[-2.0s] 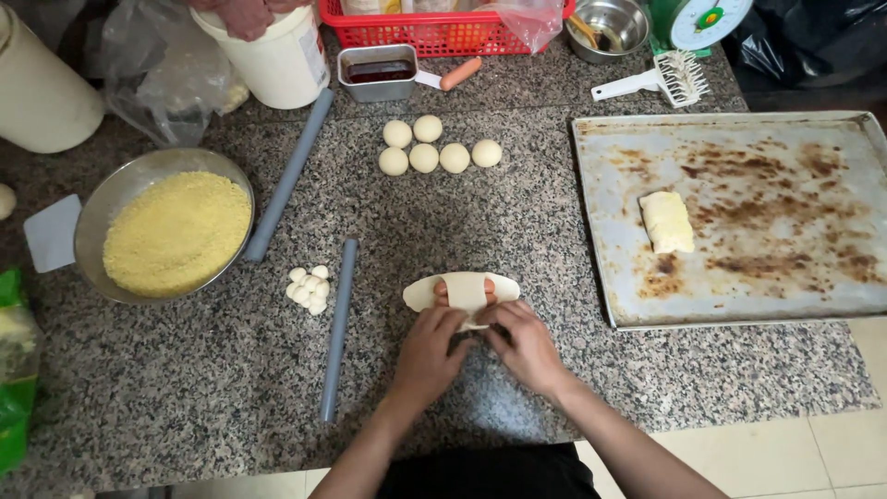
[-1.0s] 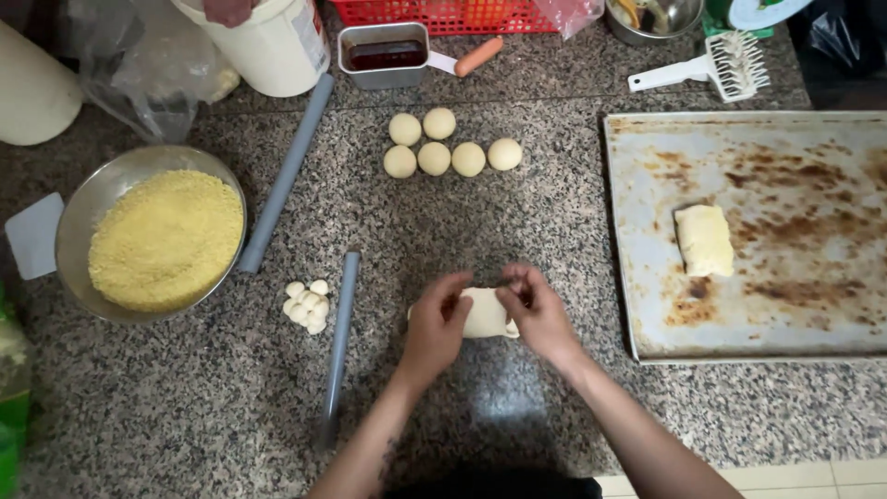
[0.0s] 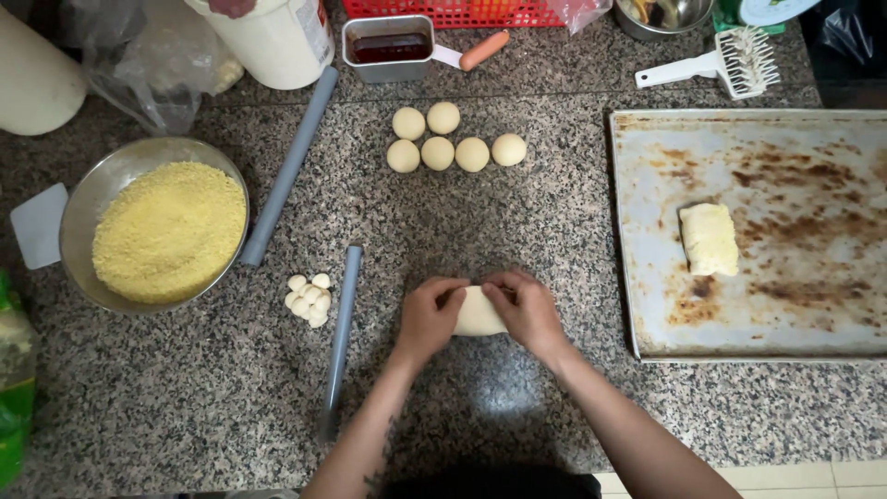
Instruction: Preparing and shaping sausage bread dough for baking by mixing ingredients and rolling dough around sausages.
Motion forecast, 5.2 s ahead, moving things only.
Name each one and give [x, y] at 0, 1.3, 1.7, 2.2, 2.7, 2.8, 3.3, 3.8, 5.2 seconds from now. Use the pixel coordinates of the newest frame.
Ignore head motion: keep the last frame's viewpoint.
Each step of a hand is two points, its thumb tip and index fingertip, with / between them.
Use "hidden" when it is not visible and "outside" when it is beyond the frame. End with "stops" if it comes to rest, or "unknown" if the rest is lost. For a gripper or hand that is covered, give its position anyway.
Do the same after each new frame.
sausage-filled dough parcel: [477, 310] [474, 309] [471, 313] [469, 297] [471, 292] [471, 294] [476, 299] [467, 296] [459, 300]
left hand: [464, 294]/[468, 289] [459, 318]/[456, 281] [460, 337]/[435, 308] [418, 309]/[402, 306] [424, 295]/[420, 294] [419, 296]/[416, 293] [478, 309]/[460, 306] [430, 318]/[426, 315] [511, 302]/[492, 295]
right hand: [484, 287]/[482, 284] [492, 302]/[485, 272] [474, 296]/[455, 270] [418, 287]/[402, 286] [426, 284]/[411, 281] [422, 280]/[413, 278] [466, 283]/[457, 287] [427, 278]/[433, 276] [515, 280]/[509, 280]

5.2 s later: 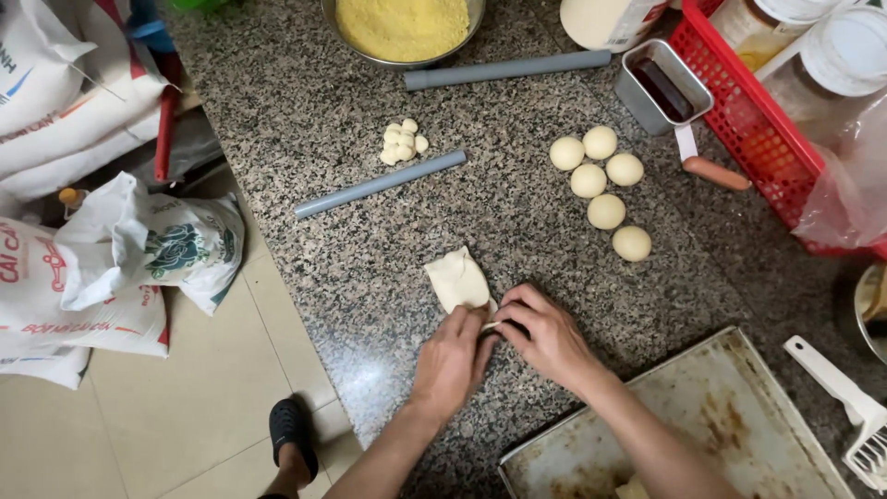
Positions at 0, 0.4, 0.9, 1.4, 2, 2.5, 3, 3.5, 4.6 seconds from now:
sausage-filled dough parcel: [460, 283] [460, 285] [459, 288] [458, 287] [458, 281] [457, 284] [464, 286] [438, 312] [441, 305]
left hand: [483, 330]/[480, 310] [480, 341]/[489, 334] [465, 313]/[453, 289] [455, 329]/[457, 314] [470, 331]/[457, 333] [464, 335]/[462, 337] [443, 269]/[456, 243] [412, 309]/[442, 298] [414, 298]/[458, 296]
right hand: [505, 327]/[502, 322] [510, 330]/[507, 326] [490, 302]/[494, 275] [498, 307]/[495, 298] [501, 310]/[497, 305] [499, 306]/[494, 304] [476, 306]/[497, 288] [426, 337]/[457, 302] [417, 325]/[465, 307]

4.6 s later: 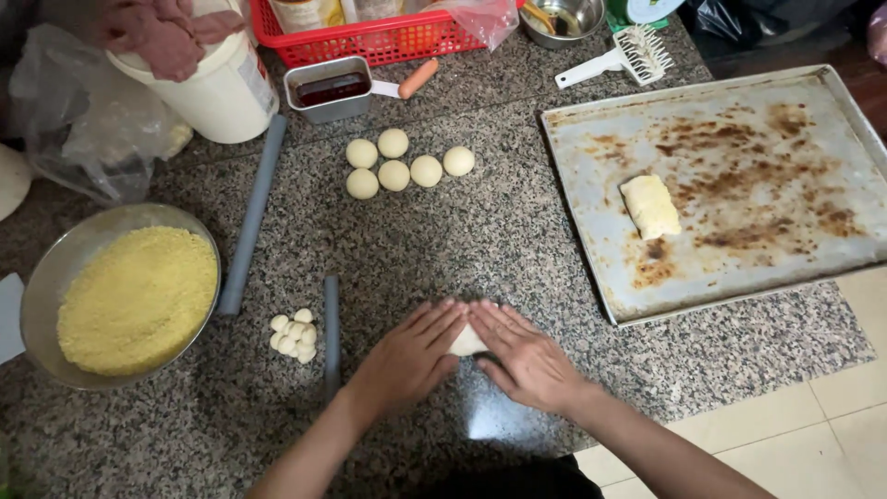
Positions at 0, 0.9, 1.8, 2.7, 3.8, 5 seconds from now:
sausage-filled dough parcel: [466, 334] [462, 324] [461, 326] [462, 320] [262, 336] [146, 291]
left hand: [458, 358]/[464, 315] [448, 369]/[462, 329] [410, 307]/[414, 283] [436, 350]/[426, 290] [157, 410]/[131, 389] [70, 387]/[98, 361]
right hand: [480, 362]/[474, 312] [478, 373]/[464, 332] [502, 312]/[493, 292] [464, 332]/[475, 301] [275, 324]/[269, 316] [146, 295]/[150, 265]

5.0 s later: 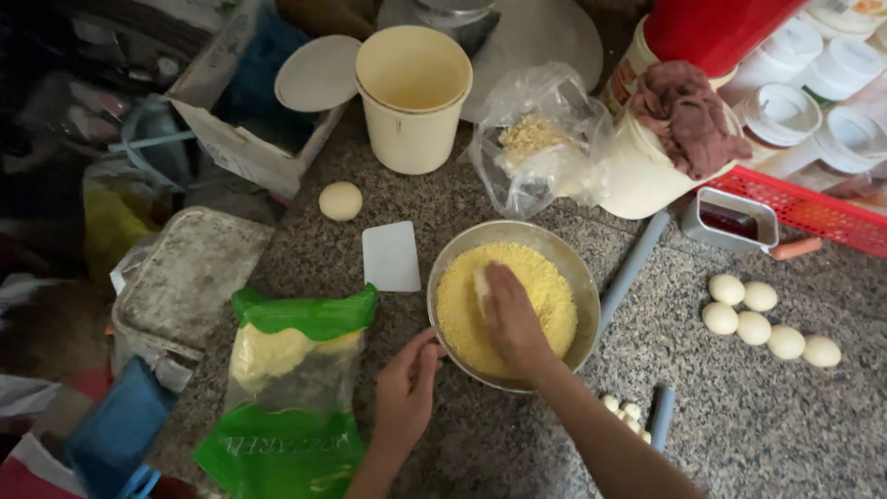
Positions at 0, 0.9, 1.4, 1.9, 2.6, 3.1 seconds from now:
sausage-filled dough parcel: [489, 291] [535, 321] [536, 318] [537, 327] [541, 330] [760, 491]
left hand: [433, 349]/[437, 330] [516, 328]/[522, 294] [510, 323]/[508, 290] [519, 329]/[527, 299] [495, 326]/[506, 321] [715, 462]/[715, 440]
right hand: [491, 295]/[490, 266] [580, 282]/[540, 300] [591, 275]/[537, 288] [587, 277]/[541, 290] [621, 325]/[571, 307] outside/[781, 457]

